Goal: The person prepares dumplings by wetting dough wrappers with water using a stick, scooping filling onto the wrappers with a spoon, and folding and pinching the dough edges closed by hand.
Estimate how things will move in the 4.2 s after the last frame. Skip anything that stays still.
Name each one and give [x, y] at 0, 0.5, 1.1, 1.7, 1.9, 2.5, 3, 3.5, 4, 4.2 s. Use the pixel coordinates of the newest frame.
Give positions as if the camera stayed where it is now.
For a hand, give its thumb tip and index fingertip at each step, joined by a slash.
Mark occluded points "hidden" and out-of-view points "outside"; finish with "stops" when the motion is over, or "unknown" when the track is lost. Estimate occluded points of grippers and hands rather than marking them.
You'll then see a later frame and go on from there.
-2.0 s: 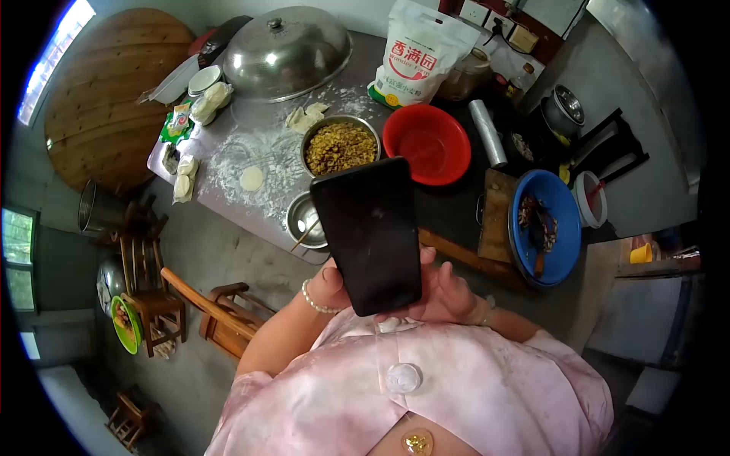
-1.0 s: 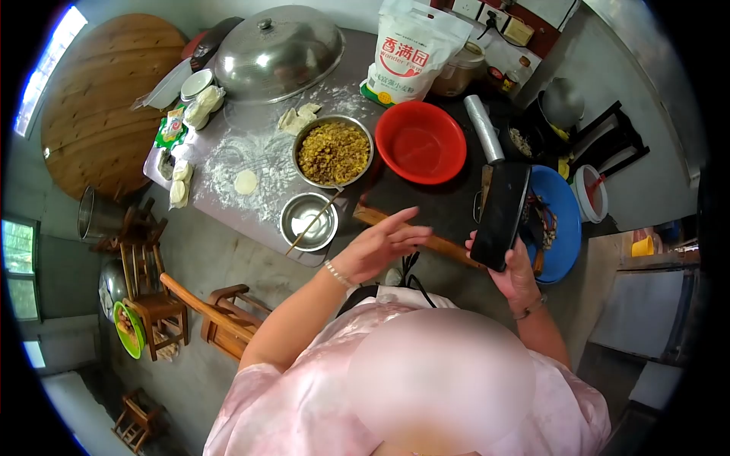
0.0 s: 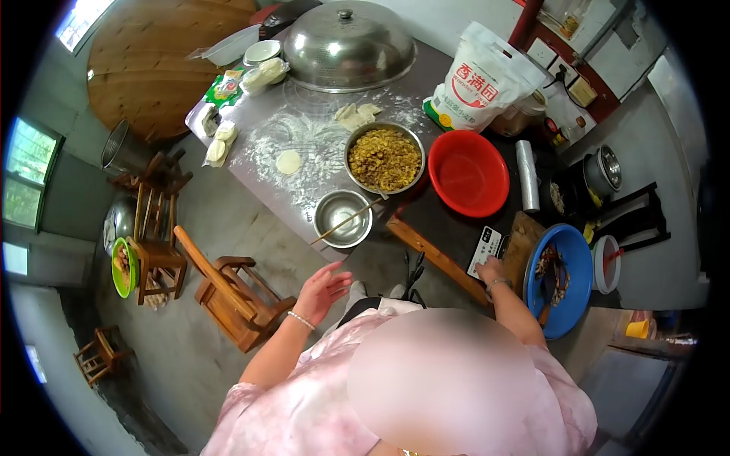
small wooden chair with backrest: [232, 295] [232, 295] [216, 294] [211, 288] [210, 284] [214, 279] [213, 273] hidden hidden hidden
wooden chopstick: [347, 220] [347, 220] [347, 220] [347, 220] [347, 220] [330, 219] [349, 207] [356, 215] [363, 205] [347, 211]
left hand: [328, 271]/[339, 263] [309, 307]/[314, 305] [233, 298]/[218, 302] [238, 294]/[225, 295] [238, 294]/[225, 293] [239, 296]/[231, 295] [240, 295]/[234, 301] unknown
right hand: [476, 264]/[486, 259] [463, 273]/[461, 268] [430, 272]/[425, 270] [368, 243]/[369, 238] [348, 227]/[345, 221] [339, 222]/[343, 223] [356, 214]/[357, 215] [358, 227]/[368, 229] [377, 219]/[376, 226] [372, 226]/[368, 229]

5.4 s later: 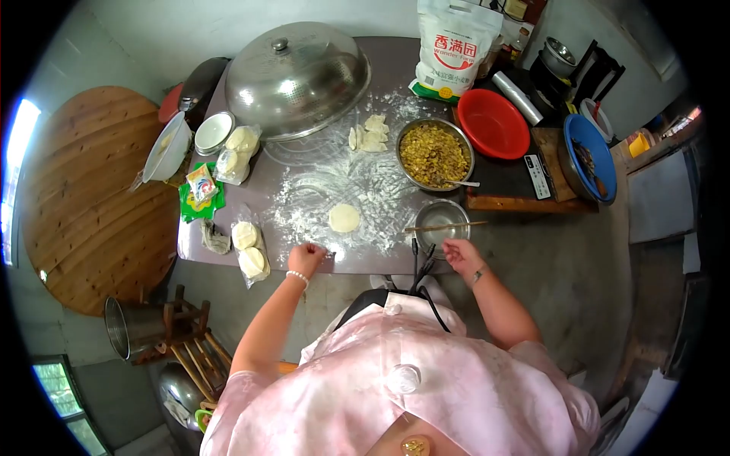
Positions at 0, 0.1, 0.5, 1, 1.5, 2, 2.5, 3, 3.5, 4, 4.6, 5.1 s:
round dumpling wrapper: [343, 218] [343, 218] [345, 217] [368, 213] [394, 225] [364, 225] [366, 216] [376, 223] [382, 221] [389, 206] [400, 192] [393, 196]
metal spoon: [461, 182] [461, 182] [461, 182] [461, 182] [461, 182] [461, 182] [458, 183] [458, 170] [456, 179] [460, 174] [427, 190] [423, 197]
left hand: [324, 251]/[318, 254] [326, 234]/[319, 237] [338, 221]/[329, 222] [359, 214]/[357, 207] [373, 218]/[378, 209] [329, 211]/[370, 198] [346, 200]/[366, 189] [354, 206]/[380, 200] [360, 204]/[387, 200] [362, 189]/[393, 184] [375, 178]/[400, 171] [373, 181]/[395, 173]
right hand: [446, 238]/[445, 239] [451, 243]/[451, 243] [479, 248]/[475, 247] [443, 225]/[440, 213] [403, 224]/[398, 216] [370, 225]/[365, 212] [471, 180]/[481, 174] [472, 161]/[468, 164] [462, 173]/[456, 175] [477, 171]/[470, 171] [445, 194]/[439, 191] [436, 213]/[433, 205]

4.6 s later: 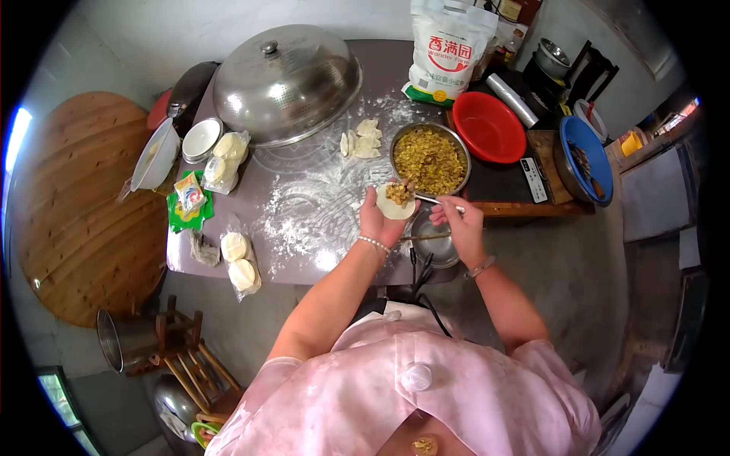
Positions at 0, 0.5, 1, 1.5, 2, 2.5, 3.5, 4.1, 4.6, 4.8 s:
wooden chopstick: [436, 237] [436, 237] [436, 237] [436, 237] [445, 236] [465, 241] [487, 250] [481, 244] [453, 251] [436, 253]
round dumpling wrapper: [396, 201] [388, 205] [384, 208] [379, 217] [370, 227] [379, 228] [429, 230] [430, 234] [418, 218] [411, 213]
metal spoon: [424, 198] [421, 207] [448, 177] [454, 183] stops
left hand: [369, 186]/[395, 178] [367, 189]/[390, 181] [374, 193]/[385, 183] [369, 203]/[381, 192] [345, 208]/[372, 201] [353, 209]/[382, 203] [408, 204]/[440, 206] [404, 201]/[443, 208] [379, 198]/[423, 191] [367, 197]/[412, 185]
right hand: [444, 202]/[437, 199] [435, 223]/[431, 214] [475, 185]/[466, 182] [470, 188]/[472, 186] [448, 236]/[441, 231] [466, 243]/[458, 240] [480, 256]/[475, 245] [478, 243]/[473, 234] [459, 247]/[449, 235] [451, 253]/[439, 241]

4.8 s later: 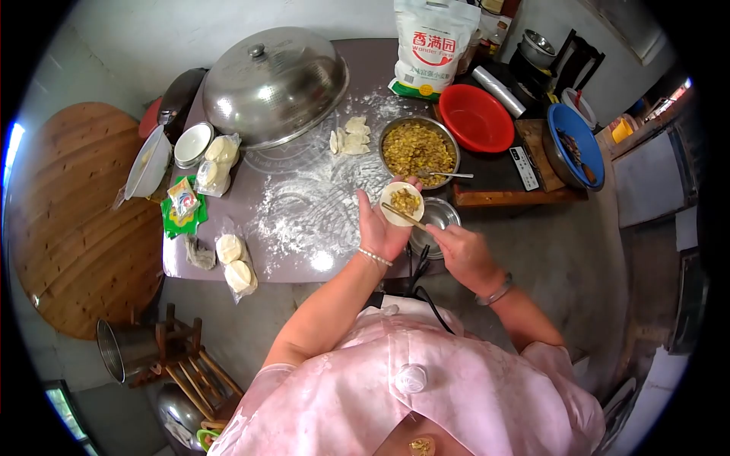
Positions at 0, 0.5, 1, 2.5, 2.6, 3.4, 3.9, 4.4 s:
wooden chopstick: [422, 226] [424, 229] [468, 225] [442, 228] [438, 228] [440, 213] [471, 196] [439, 219]
round dumpling wrapper: [401, 203] [386, 201] [382, 203] [407, 204] [409, 205] [419, 216] [410, 217] [389, 216]
left hand: [357, 189]/[401, 176] [342, 186]/[388, 172] [340, 188]/[382, 175] [364, 186]/[407, 176] [366, 186]/[410, 176] [381, 188]/[426, 185] [372, 191]/[417, 187] [351, 192]/[395, 187]
right hand: [443, 239]/[430, 229] [443, 241]/[433, 232] [474, 229]/[468, 222] [457, 237]/[449, 227] [454, 237]/[446, 229] [460, 221]/[450, 212] [482, 203]/[476, 198] [440, 220]/[438, 217]

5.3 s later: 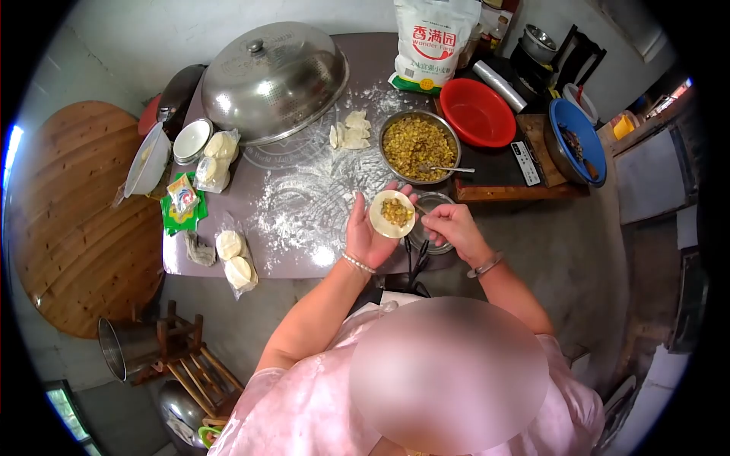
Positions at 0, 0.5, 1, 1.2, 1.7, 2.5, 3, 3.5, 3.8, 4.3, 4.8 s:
wooden chopstick: [430, 217] hidden hidden hidden [413, 205] stops
round dumpling wrapper: [391, 213] [398, 218] [400, 220] [402, 222] [406, 228] [406, 230] [411, 236] [402, 226] [404, 221] [398, 222] [396, 224]
left hand: [356, 192]/[395, 183] [366, 194]/[404, 186] [374, 197]/[405, 192] [381, 199]/[408, 197] [416, 244]/[421, 213] [410, 233]/[421, 214] [414, 241]/[431, 226] [410, 223]/[415, 216] [393, 214]/[404, 211] [407, 221]/[409, 208] [407, 222]/[408, 216]
right hand: [424, 218]/[424, 223] [423, 209]/[418, 214] [417, 212]/[417, 217] [417, 216]/[419, 217] [408, 221]/[411, 226] [415, 220]/[415, 208] [412, 230]/[411, 226] [415, 224]/[414, 217] [420, 230]/[418, 205] [421, 223]/[420, 220] [415, 227]/[413, 214]

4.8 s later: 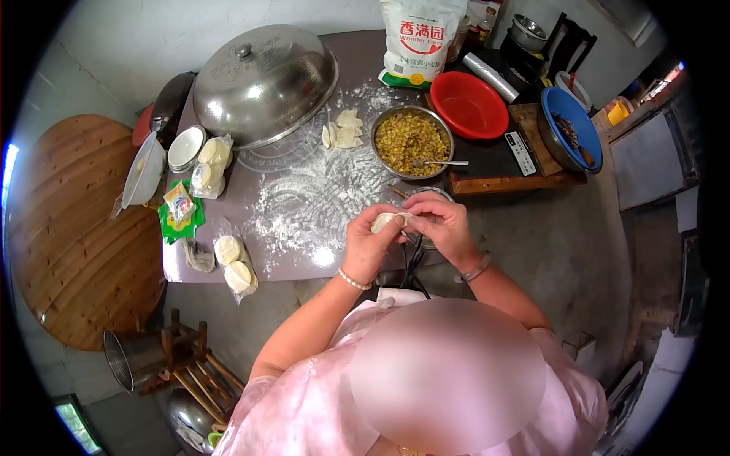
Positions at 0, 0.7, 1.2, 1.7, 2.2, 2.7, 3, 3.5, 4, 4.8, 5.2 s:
round dumpling wrapper: [390, 221] [389, 217] [386, 219] [389, 223] [398, 222] [397, 220] [393, 222] [400, 224] [401, 221] [405, 230] [405, 227]
left hand: [401, 218]/[402, 212] [392, 213]/[392, 207] [395, 217]/[395, 211] [406, 223]/[400, 211] [403, 221]/[402, 211] [397, 217]/[398, 210] [397, 217]/[398, 212] [406, 224]/[398, 204] [409, 226]/[396, 191] [389, 228]/[394, 216] [398, 239]/[391, 222]

